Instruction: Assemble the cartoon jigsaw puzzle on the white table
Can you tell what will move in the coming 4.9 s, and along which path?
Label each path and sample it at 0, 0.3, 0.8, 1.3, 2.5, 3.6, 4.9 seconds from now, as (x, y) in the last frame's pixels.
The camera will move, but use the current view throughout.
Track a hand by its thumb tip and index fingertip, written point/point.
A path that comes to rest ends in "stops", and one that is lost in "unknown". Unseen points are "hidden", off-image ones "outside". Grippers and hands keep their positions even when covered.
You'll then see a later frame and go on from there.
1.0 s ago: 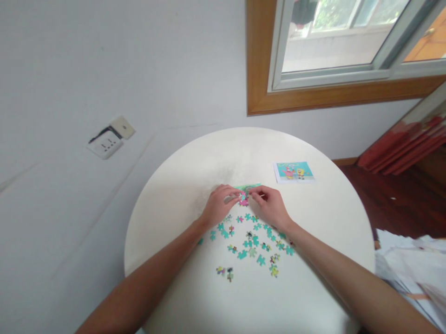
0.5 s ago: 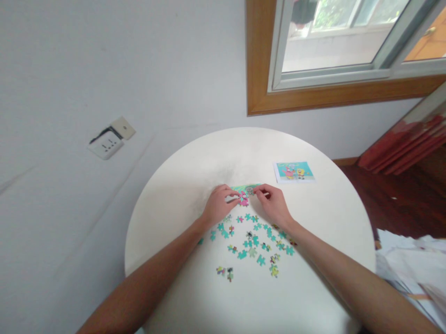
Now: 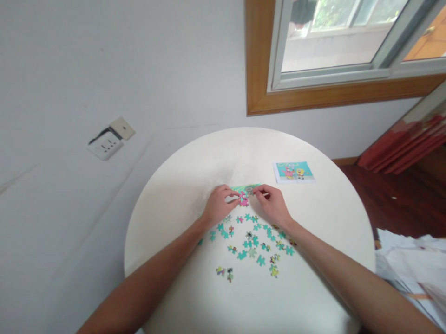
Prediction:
teal and pink puzzle piece with a white patch: (251, 192) (250, 193) (250, 193) (248, 194) (247, 198) (242, 196) (242, 195)
left hand: (239, 199)/(240, 197) (239, 199)/(240, 197) (239, 199)/(241, 197) (243, 200)/(244, 196) (245, 201)/(248, 197) (240, 201)/(242, 202) (228, 199)/(244, 199)
right hand: (257, 192)/(252, 193) (257, 192)/(251, 194) (257, 193)/(251, 194) (251, 195)/(248, 195) (248, 200)/(249, 202) (256, 193)/(254, 197) (257, 193)/(253, 194)

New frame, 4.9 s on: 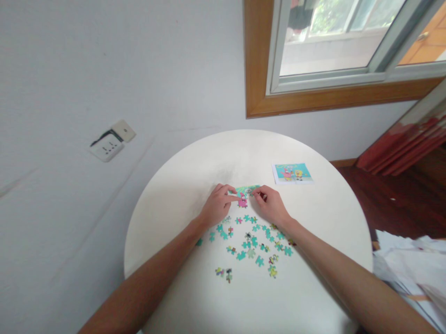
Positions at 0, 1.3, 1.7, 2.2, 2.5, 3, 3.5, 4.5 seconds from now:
left hand: (227, 200)/(243, 200) (242, 206)/(239, 188) (227, 194)/(229, 186) (224, 202)/(242, 199) (223, 203)/(244, 199) (224, 202)/(243, 199) (225, 200)/(242, 193) (237, 219)/(236, 220)
right hand: (256, 194)/(252, 196) (260, 199)/(248, 191) (271, 189)/(260, 183) (266, 194)/(253, 190) (261, 200)/(247, 196) (258, 206)/(241, 199) (260, 200)/(244, 194) (262, 193)/(253, 189)

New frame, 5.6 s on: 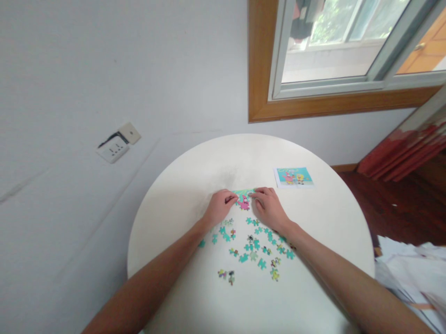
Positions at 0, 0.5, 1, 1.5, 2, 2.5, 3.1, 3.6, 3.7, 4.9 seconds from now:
teal and red puzzle piece: (233, 234) (233, 234) (233, 234) (233, 234) (233, 234) (234, 234) (246, 209) stops
left hand: (237, 198)/(239, 200) (239, 204)/(240, 203) (229, 202)/(242, 200) (226, 201)/(242, 198) (235, 229)/(238, 229) (235, 233)/(235, 236) (243, 211)/(242, 212) (244, 210)/(243, 210) (244, 210)/(243, 210) (241, 208)/(249, 207)
right hand: (258, 202)/(249, 197) (256, 205)/(243, 199) (263, 198)/(250, 193) (269, 193)/(259, 189) (270, 192)/(261, 189) (268, 193)/(260, 190) (250, 205)/(245, 207) (248, 210)/(245, 208) (248, 211)/(244, 208) (252, 214)/(250, 215)

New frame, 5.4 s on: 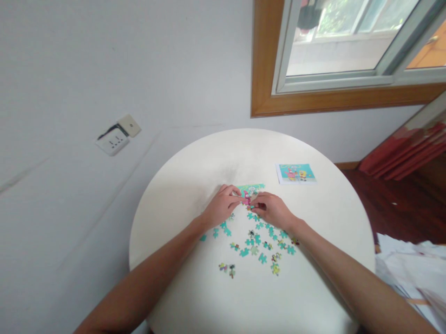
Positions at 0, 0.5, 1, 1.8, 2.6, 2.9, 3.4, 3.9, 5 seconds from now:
right hand: (253, 210)/(252, 210) (260, 204)/(255, 204) (258, 203)/(254, 202) (254, 203)/(253, 203) (248, 204)/(245, 197) (250, 201)/(247, 196) (248, 203)/(247, 199) (249, 204)/(247, 199) (256, 202)/(253, 201)

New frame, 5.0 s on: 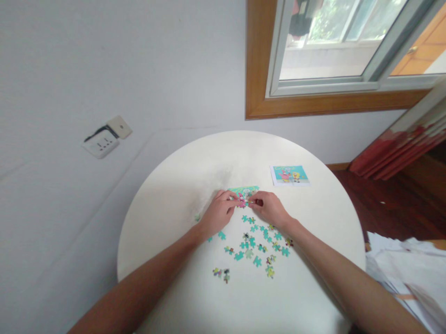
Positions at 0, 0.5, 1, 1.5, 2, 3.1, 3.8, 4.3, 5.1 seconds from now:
teal and red puzzle piece: (247, 203) (247, 203) (256, 197) (253, 202) (262, 209) (260, 213) stops
multicolored puzzle piece: hidden hidden (286, 227) (286, 227) (286, 227) (286, 229) (263, 198) (242, 200) (249, 195)
left hand: (233, 205)/(246, 205) (231, 205)/(246, 205) (232, 204)/(245, 203) (229, 202)/(244, 200) (228, 199)/(238, 200) (230, 199)/(238, 200) (235, 203)/(245, 201) stops
right hand: (251, 205)/(248, 204) (251, 205)/(248, 204) (259, 199)/(257, 197) (258, 204)/(255, 204) (265, 210)/(265, 210) (288, 231)/(287, 228) (262, 199)/(260, 197) (242, 203)/(239, 199) (253, 197)/(251, 199)

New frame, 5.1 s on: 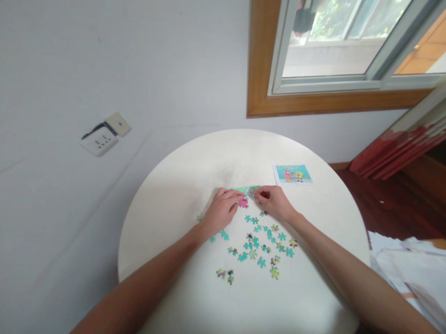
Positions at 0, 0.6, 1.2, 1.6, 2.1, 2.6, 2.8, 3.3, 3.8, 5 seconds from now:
multicolored puzzle piece: (252, 195) (250, 200) (249, 203) (251, 204) (251, 204) (251, 204) (251, 204) (251, 204) (251, 204) hidden
left hand: (239, 204)/(248, 199) (233, 206)/(250, 204) (233, 207)/(249, 205) (232, 204)/(250, 202) (233, 205)/(252, 205) (228, 193)/(236, 193) (228, 195)/(236, 196) (229, 197)/(237, 198) (230, 198)/(237, 199) (229, 220)/(232, 214)
right hand: (256, 196)/(253, 199) (253, 202)/(250, 205) (251, 203)/(250, 204) (267, 189)/(266, 193) (270, 187)/(268, 192) (267, 199)/(264, 201) (256, 225)/(254, 229) (253, 239)/(252, 243) (253, 234)/(248, 237) (249, 221)/(249, 228)

